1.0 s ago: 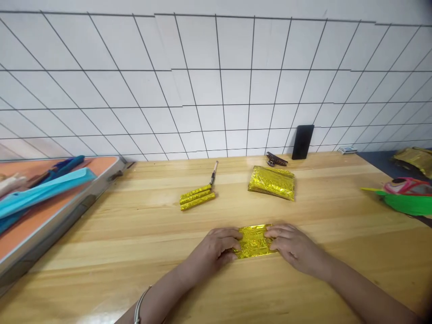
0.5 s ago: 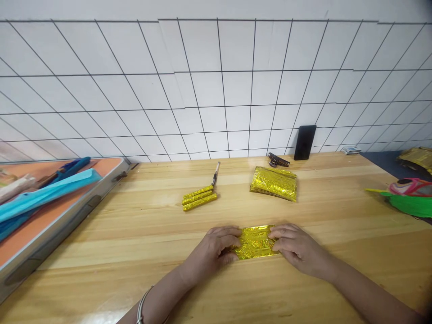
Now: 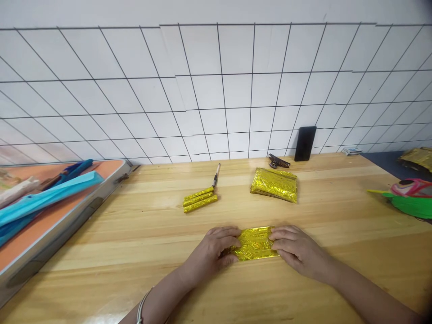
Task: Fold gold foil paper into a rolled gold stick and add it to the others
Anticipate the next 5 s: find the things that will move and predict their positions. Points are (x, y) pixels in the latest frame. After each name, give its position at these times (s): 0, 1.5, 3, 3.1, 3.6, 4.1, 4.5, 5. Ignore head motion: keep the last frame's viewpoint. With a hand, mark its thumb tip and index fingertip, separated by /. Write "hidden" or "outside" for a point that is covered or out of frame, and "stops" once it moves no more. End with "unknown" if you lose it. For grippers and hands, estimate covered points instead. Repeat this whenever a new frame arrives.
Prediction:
left hand: (238, 259)/(242, 247) (234, 266)/(239, 242) (234, 266)/(240, 231) (234, 266)/(240, 230) (233, 262)/(240, 229) (226, 246)/(232, 249) (227, 250)/(233, 257) (225, 258)/(238, 252)
right hand: (282, 251)/(273, 251) (277, 251)/(269, 227) (278, 251)/(270, 226) (278, 251)/(270, 227) (278, 252)/(270, 232) (286, 247)/(281, 254) (290, 250)/(277, 254) (288, 259)/(272, 254)

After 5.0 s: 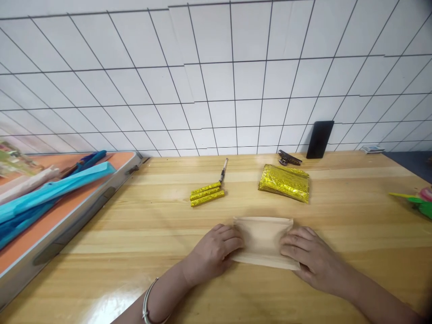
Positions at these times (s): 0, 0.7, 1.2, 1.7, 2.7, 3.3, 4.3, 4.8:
gold foil paper sheet: (263, 241) (260, 239) (263, 238) (267, 237) (264, 233) (262, 231) (260, 228) (260, 238)
left hand: (232, 255)/(245, 251) (227, 242)/(237, 239) (235, 241)/(233, 248) (242, 248)/(243, 238) (246, 243)/(245, 230) (243, 241)/(241, 231) (234, 241)/(239, 235) (235, 256)/(245, 232)
right hand: (299, 262)/(281, 255) (296, 251)/(284, 255) (293, 248)/(299, 225) (288, 248)/(283, 240) (284, 245)/(279, 228) (287, 244)/(280, 227) (294, 239)/(290, 238) (296, 248)/(287, 250)

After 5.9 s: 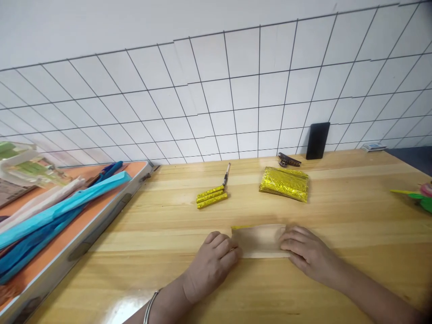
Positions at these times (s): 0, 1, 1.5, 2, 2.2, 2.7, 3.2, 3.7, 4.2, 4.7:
left hand: (234, 256)/(242, 255) (237, 246)/(240, 243) (237, 245)/(237, 239) (242, 249)/(248, 238) (241, 253)/(253, 243) (248, 266)/(258, 256) (246, 276)/(260, 255) (255, 295)/(260, 254) (255, 295)/(262, 255) (247, 300)/(254, 259)
right hand: (290, 252)/(282, 252) (279, 243)/(287, 250) (280, 243)/(289, 248) (280, 244)/(287, 246) (280, 244)/(287, 245) (280, 243)/(287, 245) (282, 242)/(285, 243) (280, 250)/(269, 242) (275, 286)/(260, 253) (284, 279)/(268, 254)

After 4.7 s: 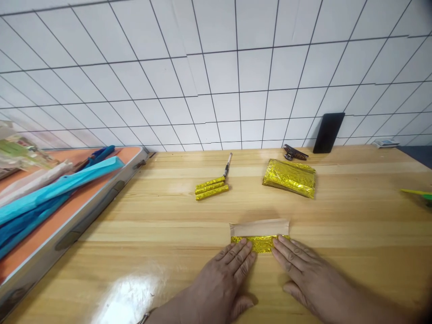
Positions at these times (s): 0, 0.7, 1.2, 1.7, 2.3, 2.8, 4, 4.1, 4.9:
gold foil paper sheet: (261, 236) (260, 233) (257, 228) (257, 231) (257, 231) (256, 232) (253, 243) (253, 243) (265, 272)
left hand: (250, 300)/(259, 257) (268, 294)/(261, 249) (263, 301)/(261, 248) (259, 306)/(257, 250) unknown
right hand: (289, 277)/(273, 252) (276, 274)/(274, 245) (269, 283)/(258, 245) (285, 267)/(272, 238) (284, 269)/(272, 239) (288, 260)/(280, 231) (278, 277)/(265, 249) (278, 281)/(262, 254) (295, 292)/(274, 281)

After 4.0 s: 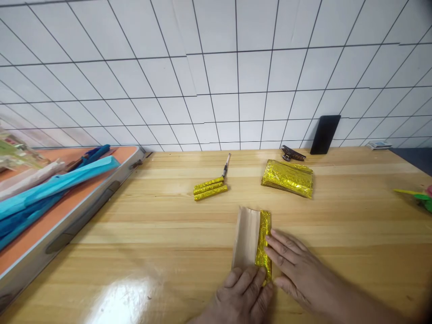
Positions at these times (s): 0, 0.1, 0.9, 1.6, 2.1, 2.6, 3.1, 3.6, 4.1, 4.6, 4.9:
gold foil paper sheet: (252, 243) (252, 243) (265, 272) (269, 267) (267, 261) (263, 251) (261, 247) (261, 247) (261, 246) (260, 243) (260, 240)
left hand: (264, 308)/(271, 288) (265, 311)/(273, 294) (236, 262)/(247, 248) (251, 287)/(255, 248) (249, 285)/(254, 247) (244, 272)/(251, 241) (242, 269)/(251, 242) (239, 268)/(248, 244) (237, 269)/(248, 233) (245, 267)/(250, 235) (240, 264)/(247, 240)
right hand: (278, 277)/(264, 249) (278, 281)/(262, 254) (294, 291)/(274, 280) (295, 260)/(277, 250) (292, 251)/(281, 240) (301, 261)/(276, 244) (294, 257)/(275, 241) (296, 255)/(276, 239) (295, 253)/(274, 246) (289, 265)/(274, 240) (290, 259)/(274, 240)

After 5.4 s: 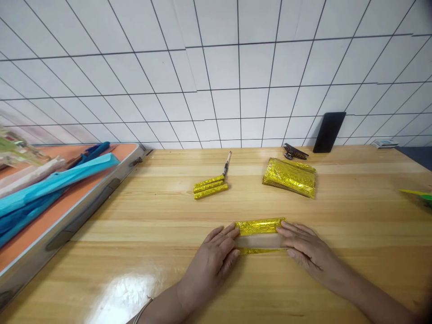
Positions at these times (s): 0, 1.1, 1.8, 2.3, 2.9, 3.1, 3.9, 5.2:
left hand: (235, 252)/(243, 244) (237, 243)/(239, 246) (238, 246)/(247, 235) (244, 256)/(247, 235) unknown
right hand: (290, 252)/(280, 245) (289, 238)/(287, 242) (288, 238)/(278, 233) (291, 241)/(278, 234) (291, 248)/(270, 237) (284, 263)/(269, 238) (284, 276)/(269, 242) unknown

